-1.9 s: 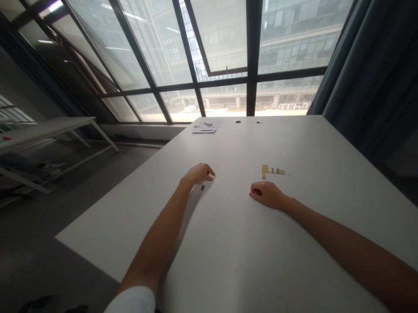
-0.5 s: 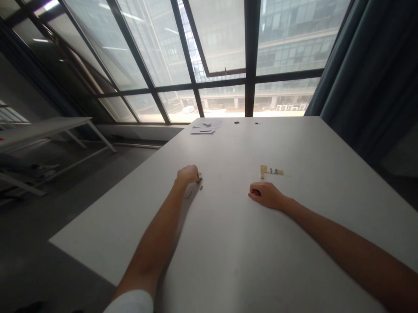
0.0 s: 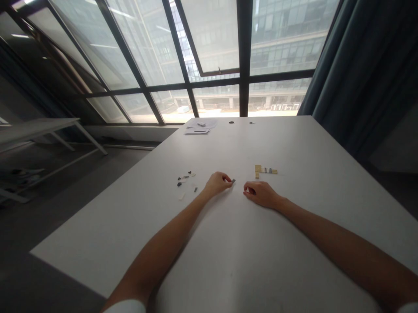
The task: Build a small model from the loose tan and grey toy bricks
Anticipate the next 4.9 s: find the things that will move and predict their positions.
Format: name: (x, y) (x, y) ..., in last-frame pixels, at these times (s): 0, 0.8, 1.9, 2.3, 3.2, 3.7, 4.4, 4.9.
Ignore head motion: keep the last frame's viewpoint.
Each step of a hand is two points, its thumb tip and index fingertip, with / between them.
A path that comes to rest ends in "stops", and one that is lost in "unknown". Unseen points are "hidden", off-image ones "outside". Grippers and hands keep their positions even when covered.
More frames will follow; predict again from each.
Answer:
grey toy brick: (233, 181) (241, 186) (244, 182) (247, 181) (247, 181) (247, 180) (257, 171) (259, 169)
left hand: (231, 184)/(230, 184) (243, 189)/(240, 189) (240, 185)/(243, 183) (241, 186)/(245, 181) (240, 187)/(245, 181) (241, 188)/(245, 180) (238, 188)/(242, 188) (242, 189)/(245, 189)
right hand: (246, 192)/(247, 192) (243, 190)/(242, 185) (246, 185)/(245, 180) (248, 183)/(246, 177) (249, 183)/(246, 177) (250, 182)/(247, 176) (258, 176)/(258, 171) (262, 172)/(260, 166)

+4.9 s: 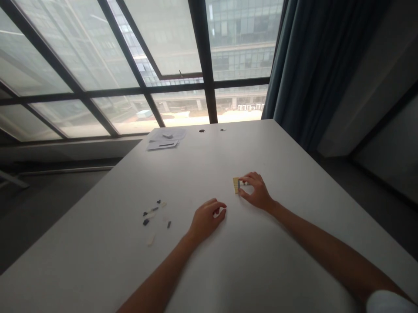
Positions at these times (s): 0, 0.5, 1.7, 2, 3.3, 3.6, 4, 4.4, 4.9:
left hand: (224, 211)/(227, 209) (230, 188)/(232, 189) (228, 191)/(231, 191) stops
right hand: (242, 188)/(239, 181) (246, 191)/(244, 184) (242, 194)/(241, 193) stops

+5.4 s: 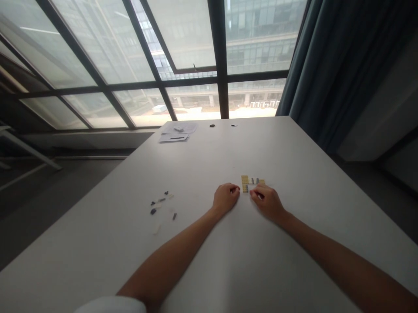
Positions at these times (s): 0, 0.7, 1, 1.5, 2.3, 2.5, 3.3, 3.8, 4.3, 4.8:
small white toy brick: hidden hidden hidden (160, 198) (204, 194) (230, 194) (242, 196) (241, 195) (242, 197) (245, 200)
left hand: (236, 190)/(240, 191) (226, 178)/(229, 179) (180, 185)/(183, 182) (157, 202)/(159, 197) (202, 196)/(203, 194) (229, 197)/(230, 194) (243, 198)/(242, 193) (243, 198)/(241, 193) (243, 199)/(242, 193) (246, 202)/(243, 197)
right hand: (252, 191)/(255, 200) (251, 197)/(254, 204) (251, 198)/(254, 205) (251, 198)/(255, 206) (249, 198)/(253, 207) (249, 197)/(249, 201) (246, 198)/(241, 195) (245, 198)/(241, 195) (245, 200)/(242, 196) (248, 202)/(245, 200)

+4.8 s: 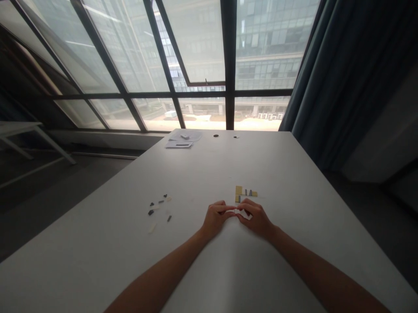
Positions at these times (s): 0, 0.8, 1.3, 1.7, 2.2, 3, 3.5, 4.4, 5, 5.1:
small white toy brick: (236, 211) (244, 201) stops
left hand: (237, 213)/(236, 208) (236, 211)/(233, 209) (234, 210)/(233, 210) (234, 210)/(234, 210) (234, 210)/(234, 210) (234, 210)/(234, 211) (233, 210)/(233, 210) (234, 213)/(235, 213) (235, 220)/(240, 219) (235, 220)/(240, 219)
right hand: (239, 213)/(237, 211) (246, 204)/(246, 202) (246, 203)/(245, 202) (245, 203)/(245, 203) (245, 203)/(245, 203) (245, 203)/(244, 204) (245, 203)/(243, 204) (251, 206)/(250, 211) (246, 221)/(241, 219) (245, 221)/(242, 220)

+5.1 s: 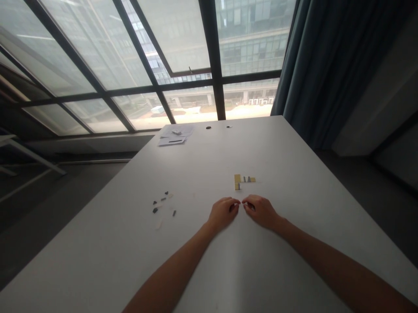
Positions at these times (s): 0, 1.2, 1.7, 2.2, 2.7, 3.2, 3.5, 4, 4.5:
long cream toy plate: (159, 224) (159, 224) (159, 224) (159, 224) (162, 222) (223, 207) (241, 204) stops
left hand: (237, 206)/(241, 204) (237, 201)/(240, 203) (202, 195)/(204, 192) (159, 230)/(160, 219) (163, 226)/(163, 221) (220, 212)/(220, 203) (238, 209)/(239, 201) stops

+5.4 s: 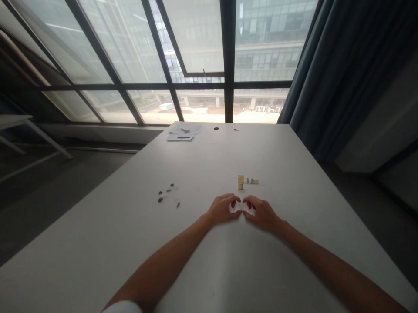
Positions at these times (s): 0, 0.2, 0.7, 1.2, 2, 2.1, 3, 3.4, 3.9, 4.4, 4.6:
long cream toy plate: (242, 206) (241, 203) (240, 199) stops
left hand: (240, 212)/(240, 204) (240, 209)/(239, 201) (238, 204)/(237, 200) (236, 200)/(237, 198) (237, 199)/(237, 197) (237, 199)/(237, 197) (237, 198)/(237, 196) (236, 198)/(237, 197) (234, 196)/(235, 198) stops
right hand: (247, 211)/(244, 204) (245, 208)/(243, 201) (244, 201)/(242, 198) (243, 200)/(243, 200) (243, 198)/(243, 198) (243, 198)/(243, 198) (243, 198)/(243, 198) (243, 198)/(242, 198) (239, 212)/(237, 215) stops

